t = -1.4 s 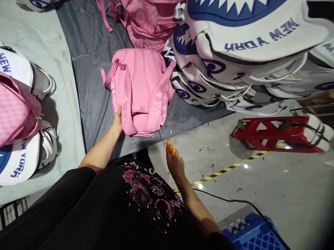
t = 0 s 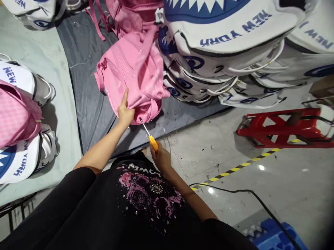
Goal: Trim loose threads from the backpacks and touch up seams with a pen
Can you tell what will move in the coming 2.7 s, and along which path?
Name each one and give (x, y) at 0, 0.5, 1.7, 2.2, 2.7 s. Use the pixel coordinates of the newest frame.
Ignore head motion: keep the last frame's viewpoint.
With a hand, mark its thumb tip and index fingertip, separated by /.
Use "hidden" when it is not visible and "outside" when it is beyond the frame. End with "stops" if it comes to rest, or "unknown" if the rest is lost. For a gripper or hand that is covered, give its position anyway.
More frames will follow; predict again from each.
yellow air blow gun: (153, 143) (155, 146) (165, 100) (161, 125) (158, 145)
pink shark backpack: (133, 78) (110, 103) (99, 104) (137, 116) (128, 114)
left hand: (133, 108)/(128, 90) (138, 146)/(134, 135) (89, 119)/(95, 114) (141, 133)/(144, 134) (131, 112)/(131, 114)
right hand: (150, 146)/(153, 142) (156, 150)/(158, 149) (160, 111)/(168, 119) unknown

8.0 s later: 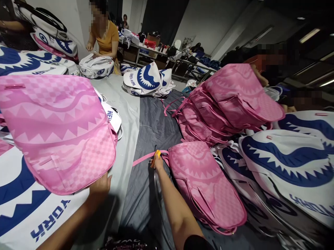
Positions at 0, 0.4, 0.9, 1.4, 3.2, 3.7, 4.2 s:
yellow air blow gun: (157, 155) (181, 138) (181, 131) (178, 132) (172, 129) (166, 131) (165, 143)
pink shark backpack: (60, 132) (73, 137) stops
left hand: (109, 179)/(109, 168) (138, 159)/(137, 147) (143, 125)/(143, 125) (160, 122)/(160, 120) unknown
right hand: (157, 154)/(154, 155) (183, 135)/(178, 137) (179, 129)/(177, 131) (178, 131)/(175, 132) (172, 131)/(172, 131) (167, 133)/(167, 133) (163, 146)/(162, 146)

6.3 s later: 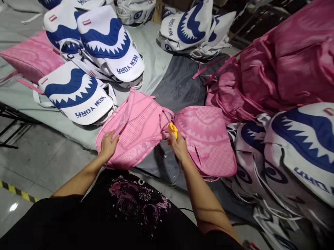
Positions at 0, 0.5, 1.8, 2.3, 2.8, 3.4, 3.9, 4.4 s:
yellow air blow gun: (173, 130) (149, 137) (189, 152) (148, 181) (143, 169) (149, 172) (135, 193) (127, 185)
pink shark backpack: (135, 130) (138, 129) (137, 127) (143, 126) (150, 121) (150, 122) (149, 121) (146, 124)
left hand: (116, 135)/(115, 132) (111, 132)/(119, 136) (147, 155)/(146, 143) (108, 131)/(112, 134) (122, 127)/(128, 138) (121, 125)/(127, 136) (122, 122)/(127, 133) (123, 136)/(124, 138)
right hand: (168, 130)/(167, 129) (148, 134)/(150, 134) (187, 158)/(192, 157) (146, 185)/(149, 187) (139, 174)/(143, 176) (145, 176)/(148, 177) (131, 196)/(134, 196) (122, 189)/(125, 189)

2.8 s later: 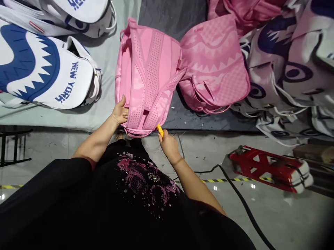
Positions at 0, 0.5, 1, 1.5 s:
yellow air blow gun: (160, 131) (167, 130) (161, 153) (151, 149)
pink shark backpack: (149, 78) (150, 78) (149, 79) (148, 85)
left hand: (121, 97)/(134, 106) (119, 95)/(131, 105) (119, 91)/(131, 101) (129, 105)/(130, 108)
right hand: (159, 136)/(162, 136) (164, 135)/(167, 135) (158, 156)/(160, 155) (148, 154)/(150, 153)

